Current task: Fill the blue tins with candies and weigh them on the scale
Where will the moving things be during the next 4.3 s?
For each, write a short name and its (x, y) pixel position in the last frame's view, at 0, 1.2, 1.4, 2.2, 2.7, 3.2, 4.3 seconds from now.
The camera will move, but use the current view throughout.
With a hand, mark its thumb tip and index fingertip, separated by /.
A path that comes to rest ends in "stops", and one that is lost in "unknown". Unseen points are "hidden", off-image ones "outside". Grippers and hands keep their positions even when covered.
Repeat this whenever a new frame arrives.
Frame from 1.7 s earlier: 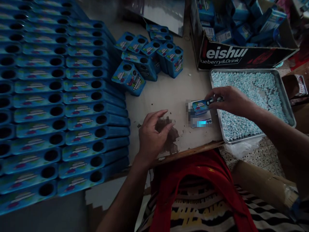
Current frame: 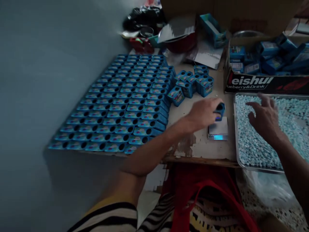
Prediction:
blue candy tin: (218, 110) (172, 67) hidden hidden hidden hidden hidden
blue candy tin: (176, 95) (212, 116) (220, 122) (221, 122) (221, 122) (221, 122) (174, 47)
left hand: (216, 113)/(220, 104) (181, 69)/(175, 60) (182, 81)/(178, 69) (196, 128)/(203, 121) (211, 131)/(207, 115) (217, 129)/(214, 117) (176, 48)/(175, 37)
right hand: (246, 111)/(241, 107) (215, 117)/(219, 117) (224, 124)/(226, 124) (257, 132)/(255, 131) (253, 128)/(255, 127) (230, 113)/(235, 118) (189, 90)/(187, 91)

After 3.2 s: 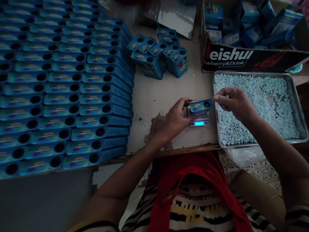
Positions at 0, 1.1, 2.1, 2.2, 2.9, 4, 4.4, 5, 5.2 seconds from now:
blue candy tin: (200, 107) outside hidden hidden hidden hidden hidden hidden hidden
blue candy tin: (147, 64) (140, 59) (200, 106) (200, 106) (200, 106) (227, 99) (221, 103) (198, 108) (200, 107)
left hand: (198, 115)/(192, 102) outside (158, 62)/(150, 45) (168, 88)/(161, 66) (196, 116)/(190, 91) (224, 105)/(229, 106) (216, 101)/(219, 96) (197, 114)/(188, 95) (178, 109)/(170, 94)
right hand: (210, 96)/(216, 102) (155, 67)/(153, 68) (233, 100)/(237, 106) (234, 108)/(238, 108) (212, 104)/(214, 101) (231, 99)/(227, 102) (227, 103)/(227, 104) (206, 104)/(205, 106) (205, 103)/(205, 106)

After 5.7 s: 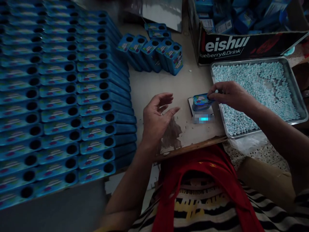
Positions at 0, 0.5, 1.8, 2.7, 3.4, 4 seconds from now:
left hand: (180, 108)/(172, 96) (184, 105)/(178, 95) (182, 107)/(176, 96) (198, 99)/(196, 98) (232, 90)/(236, 86) (203, 109)/(205, 86)
right hand: (208, 96)/(208, 98) (206, 101)/(206, 94) (208, 88)/(207, 87) (241, 95)/(242, 93) (238, 87)/(234, 100) (232, 96)/(233, 92)

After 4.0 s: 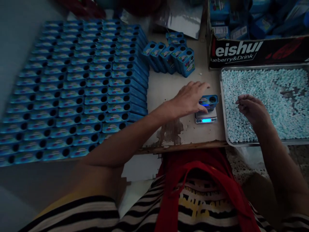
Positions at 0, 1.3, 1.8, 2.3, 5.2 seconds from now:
blue candy tin: (208, 102) (133, 26) hidden hidden hidden
blue candy tin: (149, 51) (149, 51) (151, 52) (142, 30) (202, 105)
left hand: (207, 112)/(211, 90) (139, 13)/(138, 20) (155, 54)/(163, 31) (146, 40)/(147, 18) (155, 70)/(158, 70)

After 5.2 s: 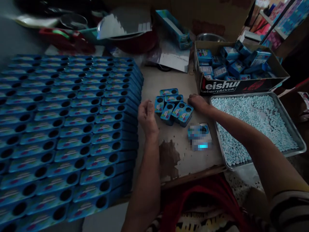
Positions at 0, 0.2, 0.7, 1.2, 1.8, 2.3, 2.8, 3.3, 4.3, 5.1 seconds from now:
blue candy tin: (198, 131) (198, 131) (198, 131) (198, 131) (198, 131) (198, 131) (198, 131) (198, 131) (201, 131) (134, 193)
left hand: (150, 103)/(150, 101) (150, 114)/(149, 112) (152, 117)/(151, 116) (152, 115)/(149, 116) (154, 115)/(147, 117) (145, 118)/(147, 118) (144, 114)/(143, 114) (149, 113)/(145, 112) (204, 135)/(203, 125) (145, 187)/(150, 167)
right hand: (191, 103)/(188, 106) (203, 108)/(200, 109) (209, 118)/(207, 120) (218, 135)/(217, 136) (213, 136)/(212, 136) (228, 145)/(227, 132) unknown

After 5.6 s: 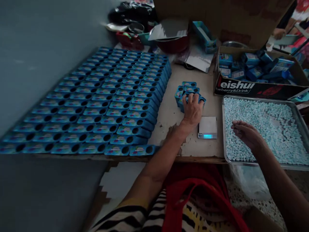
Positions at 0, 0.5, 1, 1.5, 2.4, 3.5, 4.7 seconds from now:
blue candy tin: (199, 101) (214, 118) (210, 122) stops
left hand: (203, 105)/(204, 104) (210, 118)/(213, 118) (184, 128)/(187, 123) (198, 123)/(200, 103) (210, 133)/(209, 119) (195, 118)/(192, 112) (204, 127)/(206, 112)
right hand: (233, 124)/(233, 122) (239, 133)/(241, 135) (236, 133)/(238, 134) (218, 117)/(221, 118) (231, 118)/(234, 119) (241, 130)/(239, 124) (219, 117)/(225, 116)

